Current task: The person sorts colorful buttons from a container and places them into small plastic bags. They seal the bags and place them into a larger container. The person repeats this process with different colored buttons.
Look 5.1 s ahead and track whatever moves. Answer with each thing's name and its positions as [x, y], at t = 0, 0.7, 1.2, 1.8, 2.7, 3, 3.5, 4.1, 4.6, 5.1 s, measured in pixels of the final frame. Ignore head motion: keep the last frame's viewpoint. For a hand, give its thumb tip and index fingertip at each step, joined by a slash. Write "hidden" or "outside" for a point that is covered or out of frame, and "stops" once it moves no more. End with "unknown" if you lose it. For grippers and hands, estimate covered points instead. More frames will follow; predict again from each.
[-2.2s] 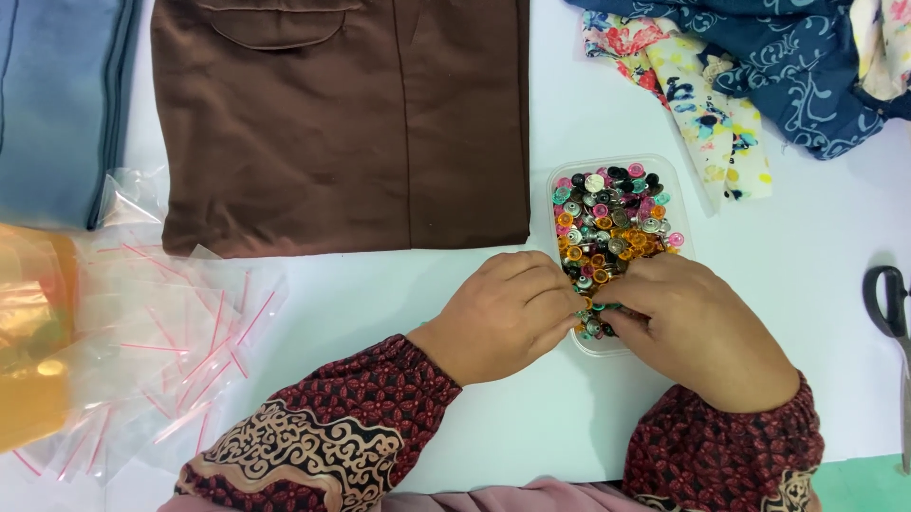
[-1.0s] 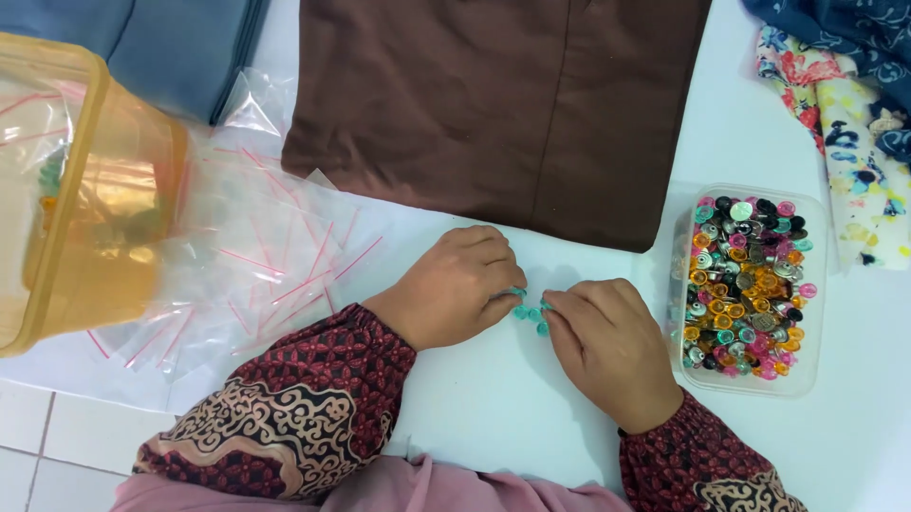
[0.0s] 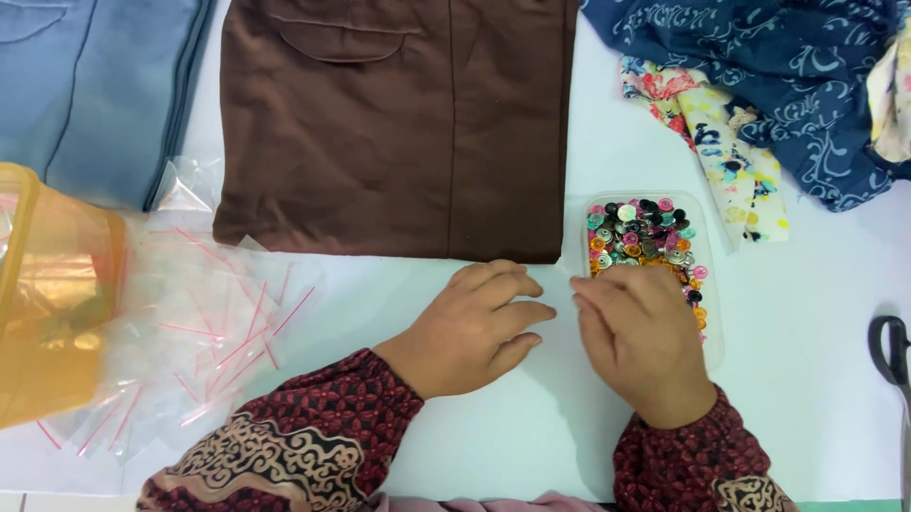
left hand: [535, 336]/[549, 314] [584, 345]/[603, 306] [606, 332]/[610, 316] [603, 328]/[605, 323] [599, 328]/[600, 321] [599, 328]/[600, 323] [599, 327]/[600, 321] [596, 324]/[588, 326] [599, 326]/[596, 321] [465, 324]/[467, 309]
right hand: [581, 295]/[574, 280] [637, 336]/[650, 327] [620, 321]/[622, 310] [614, 324]/[609, 319] [617, 328]/[621, 345] [618, 318]/[636, 336] [614, 311]/[617, 299] [607, 309]/[602, 301] [613, 300]/[616, 302] [503, 335]/[503, 323]

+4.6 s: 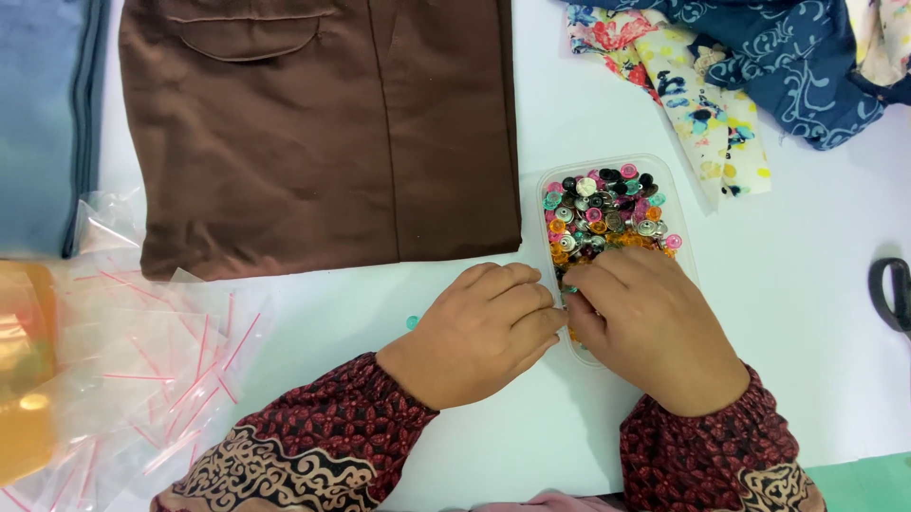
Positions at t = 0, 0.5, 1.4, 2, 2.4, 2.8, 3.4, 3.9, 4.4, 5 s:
left hand: [555, 325]/[552, 319] [411, 341]/[412, 324] [394, 323]/[401, 305] [385, 328]/[405, 314] [384, 325]/[406, 312] [382, 333]/[407, 322] [383, 333]/[408, 323] [430, 363]/[454, 345] [561, 385]/[577, 326] [376, 338]/[388, 317]
right hand: [574, 290]/[577, 292] [454, 347]/[451, 335] [443, 316]/[433, 310] [461, 316]/[436, 317] [457, 313]/[432, 311] [460, 314]/[434, 311] [453, 326]/[428, 324] [604, 306]/[598, 297] [604, 316]/[619, 318] [438, 353]/[425, 341]

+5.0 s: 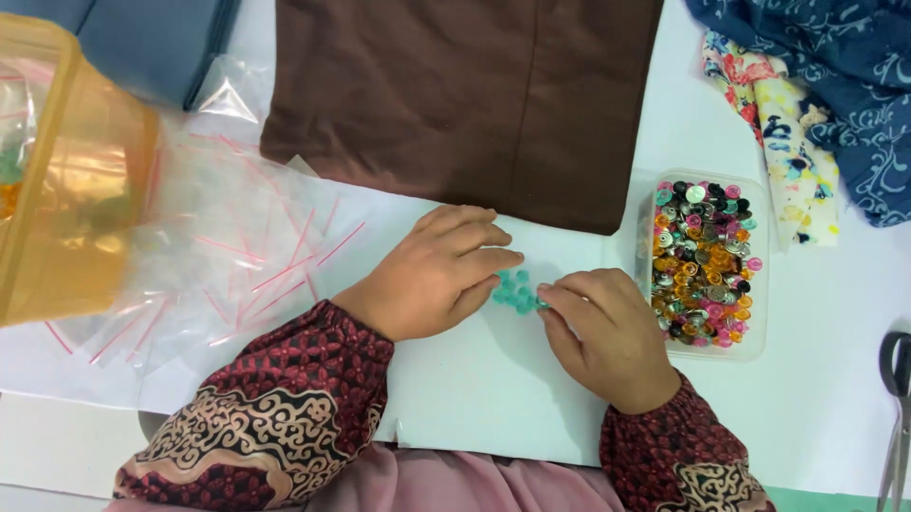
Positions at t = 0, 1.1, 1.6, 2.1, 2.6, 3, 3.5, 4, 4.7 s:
small clear zip bag: hidden hidden hidden hidden outside outside [77, 500] outside outside
left hand: [500, 275]/[521, 258] [486, 275]/[501, 255] [498, 280]/[513, 259] [509, 295]/[522, 270] [412, 247]/[423, 215] [265, 207]/[288, 176] [266, 191]/[284, 174] [295, 199]/[311, 184] [506, 230]/[513, 214]
right hand: [551, 304]/[547, 290] [535, 293]/[516, 266] [538, 287]/[524, 258] [547, 291]/[538, 256] [548, 289]/[545, 251] [502, 321]/[496, 297] [325, 291]/[317, 250] [365, 299]/[351, 289] [571, 198]/[570, 189]

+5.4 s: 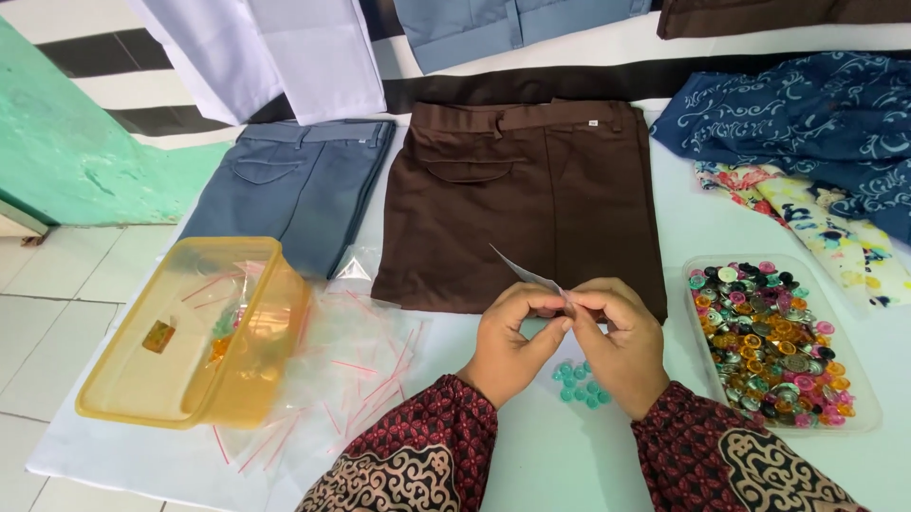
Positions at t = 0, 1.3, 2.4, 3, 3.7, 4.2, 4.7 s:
small clear zip bag: [534, 277] [585, 291] [588, 318] [603, 319] [574, 312] [604, 318] [585, 298]
left hand: [569, 318]/[564, 303] [523, 284]/[512, 254] [575, 348]/[577, 291] [580, 350]/[583, 296] [566, 349]/[559, 289] [568, 353]/[561, 294] [554, 323]/[541, 273]
right hand: [571, 306]/[565, 295] [590, 303]/[586, 298] [576, 313]/[570, 312] [573, 328]/[573, 319] [601, 351]/[592, 350] [601, 348]/[598, 345] [608, 330]/[597, 330]

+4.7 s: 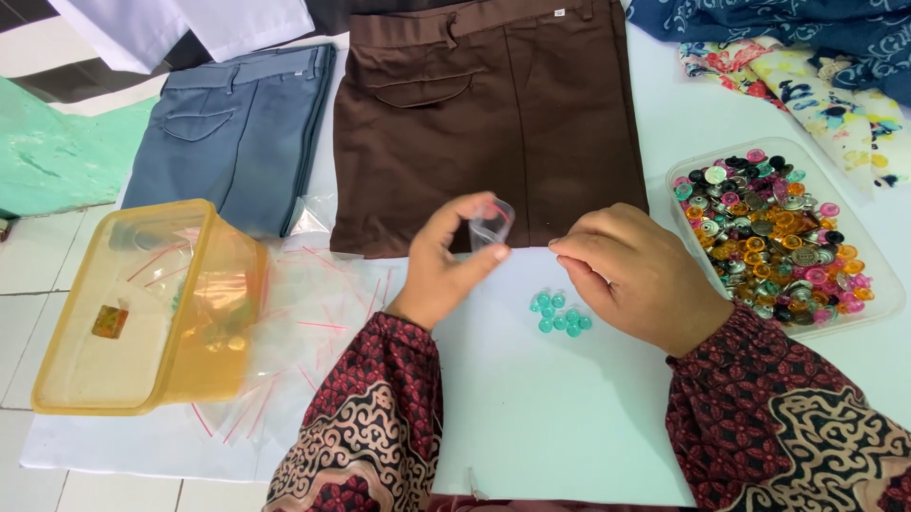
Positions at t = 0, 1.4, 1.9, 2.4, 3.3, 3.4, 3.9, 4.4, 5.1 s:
small clear zip bag: [488, 228] [483, 222] [497, 234] [504, 243] [486, 227] [490, 230] [505, 244] [476, 217] [480, 222]
left hand: [511, 254]/[493, 200] [502, 253]/[492, 199] [514, 264]/[502, 201] [527, 277]/[514, 212] [509, 254]/[485, 192] [513, 257]/[489, 195] [529, 273]/[507, 207] [494, 243]/[472, 188] [497, 240]/[470, 186]
right hand: [567, 255]/[554, 256] [561, 255]/[549, 244] [545, 301]/[544, 309] [555, 262]/[549, 266] [528, 315]/[523, 302] [524, 318]/[524, 304] [559, 257]/[543, 255] [558, 263]/[543, 251] [594, 317]/[555, 294]

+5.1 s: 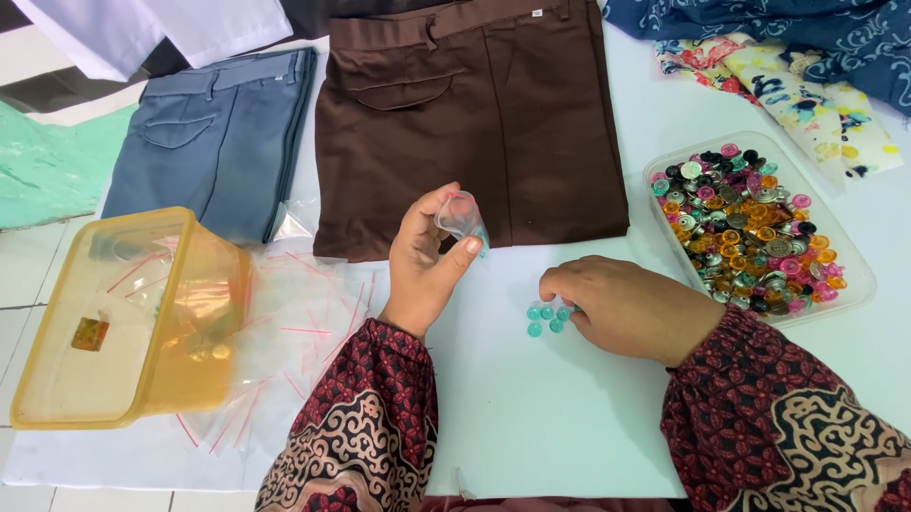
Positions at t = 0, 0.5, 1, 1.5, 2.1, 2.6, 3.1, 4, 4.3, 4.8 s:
small clear zip bag: [464, 222] [516, 268] [441, 209] [477, 231] [489, 235] [513, 254] [475, 225] [522, 273] [454, 214] [484, 230]
left hand: [482, 240]/[454, 186] [541, 298]/[530, 228] [451, 221]/[435, 179] [488, 242]/[473, 192] [511, 261]/[490, 202] [530, 284]/[515, 217] [499, 248]/[471, 192] [547, 302]/[537, 234] [483, 237]/[453, 186] [505, 253]/[476, 197]
right hand: [581, 314]/[542, 292] [567, 255]/[547, 268] [560, 297]/[549, 295] [576, 317]/[573, 327] [572, 296]/[570, 309] [565, 259]/[548, 262] [554, 335]/[539, 305] [559, 265]/[549, 274] [553, 278]/[545, 281] [553, 315]/[546, 315]

